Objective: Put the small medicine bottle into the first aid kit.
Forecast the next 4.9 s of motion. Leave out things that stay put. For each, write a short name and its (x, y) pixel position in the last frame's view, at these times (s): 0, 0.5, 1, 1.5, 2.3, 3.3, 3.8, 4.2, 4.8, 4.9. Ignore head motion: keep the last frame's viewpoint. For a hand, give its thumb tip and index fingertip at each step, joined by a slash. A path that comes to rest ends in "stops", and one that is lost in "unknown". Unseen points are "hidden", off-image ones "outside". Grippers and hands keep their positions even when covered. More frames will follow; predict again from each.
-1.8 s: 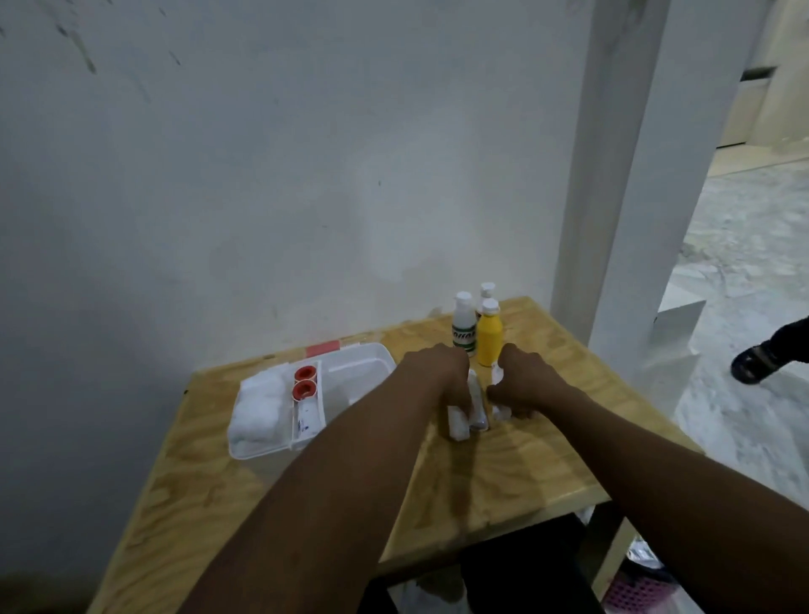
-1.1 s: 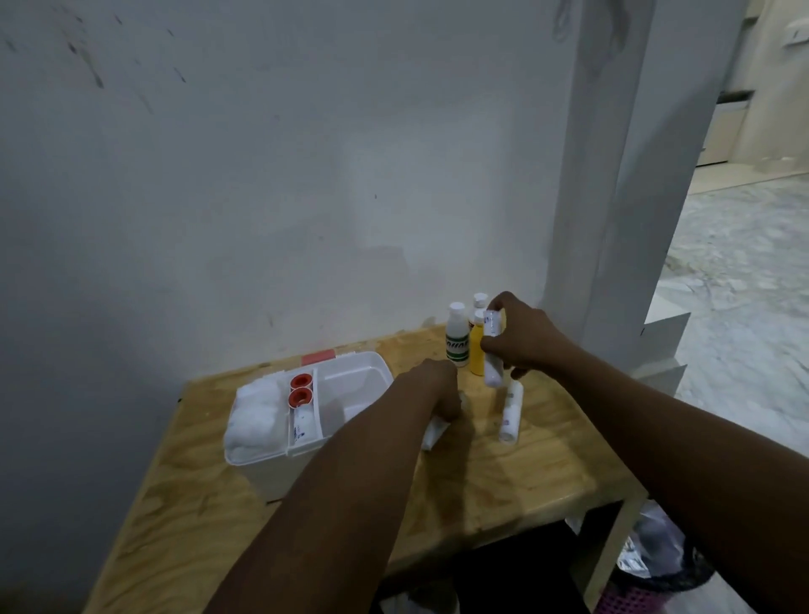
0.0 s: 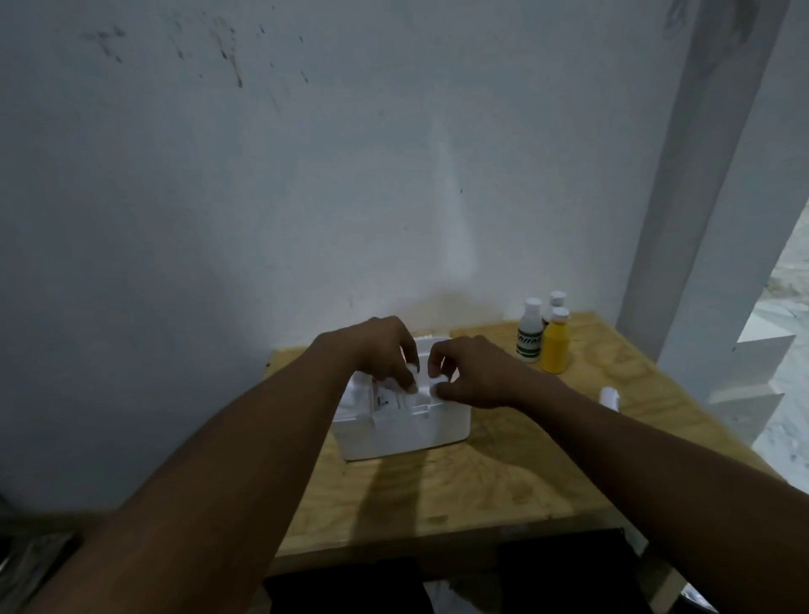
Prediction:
white bandage roll: (609, 401) (609, 401) (609, 401) (609, 401) hidden (620, 427) (550, 343) (463, 343) (455, 390) (455, 391)
yellow medicine bottle: (555, 343) (555, 343) (555, 343) (555, 343) (555, 343) (562, 339) (529, 308) (438, 309) (440, 375) (441, 377)
left hand: (417, 390)/(415, 368) (413, 404)/(417, 390) (413, 399)/(419, 383) (412, 402)/(418, 385) (419, 384)/(424, 372) (552, 334)/(570, 311) (522, 282)/(523, 270) (439, 281)/(433, 267) (445, 365)/(443, 356) (445, 368)/(446, 359)
right hand: (431, 388)/(431, 375) (434, 390)/(424, 375) (435, 387)/(429, 376) (432, 388)/(423, 377) (450, 358)/(440, 358) (595, 406)/(616, 406) (543, 323)/(550, 307) (463, 332)/(469, 311) (454, 385)/(452, 381) (457, 385)/(451, 382)

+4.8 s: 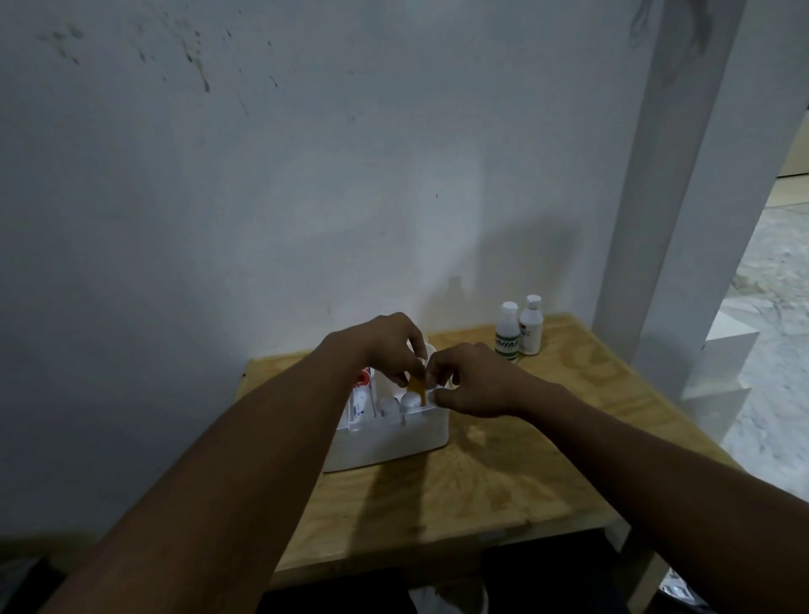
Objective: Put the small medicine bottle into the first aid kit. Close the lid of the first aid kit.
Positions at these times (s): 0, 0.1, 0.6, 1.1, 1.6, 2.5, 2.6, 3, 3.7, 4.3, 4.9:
white bottle with green label: (507, 332) (507, 332) (507, 332) (507, 332) (505, 324) (375, 341) (381, 349) (385, 375) (389, 384) stops
small white medicine bottle: (531, 325) (531, 325) (531, 325) (531, 325) (534, 315) (407, 314) (406, 323) (408, 353) (401, 360) (404, 366) (404, 366)
left hand: (422, 372)/(420, 363) (422, 375)/(423, 366) (413, 354)/(427, 356) (497, 321)/(497, 296) (503, 316)/(497, 308) (373, 318)/(367, 309) (377, 327)/(371, 316) (388, 368)/(386, 353) (380, 381)/(386, 371) (313, 340)/(296, 367) (305, 306)/(303, 344)
right hand: (430, 392)/(428, 387) (433, 392)/(428, 388) (459, 353)/(451, 355) (534, 307)/(532, 280) (532, 313)/(530, 301) (418, 294)/(413, 280) (412, 306)/(408, 292) (410, 348)/(400, 335) (403, 344)/(399, 348) (407, 320)/(423, 335) (404, 287)/(414, 300)

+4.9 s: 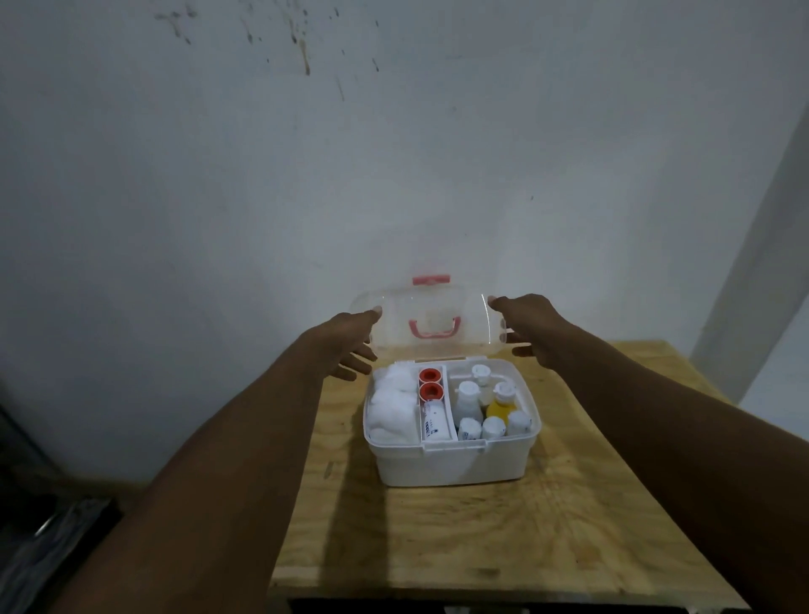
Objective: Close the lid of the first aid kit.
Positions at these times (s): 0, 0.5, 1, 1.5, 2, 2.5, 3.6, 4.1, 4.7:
first aid kit with clear hinged lid: (451, 420) (452, 424) (451, 427) (450, 428) (451, 430) (452, 430) (564, 370) (567, 342) (568, 342)
left hand: (382, 307)/(373, 345) (361, 293)/(365, 360) (388, 356)/(361, 370) (405, 379)/(395, 353) (456, 435)/(399, 353) (456, 435)/(396, 350) (513, 315)/(490, 325) (528, 305)/(505, 310) (539, 305)/(506, 314)
right hand: (488, 297)/(496, 312) (539, 288)/(515, 324) (513, 371)/(514, 357) (500, 375)/(500, 348) (497, 376)/(493, 353) (498, 373)/(500, 345) (633, 319)/(625, 320) (624, 303)/(621, 307) (622, 299)/(618, 310)

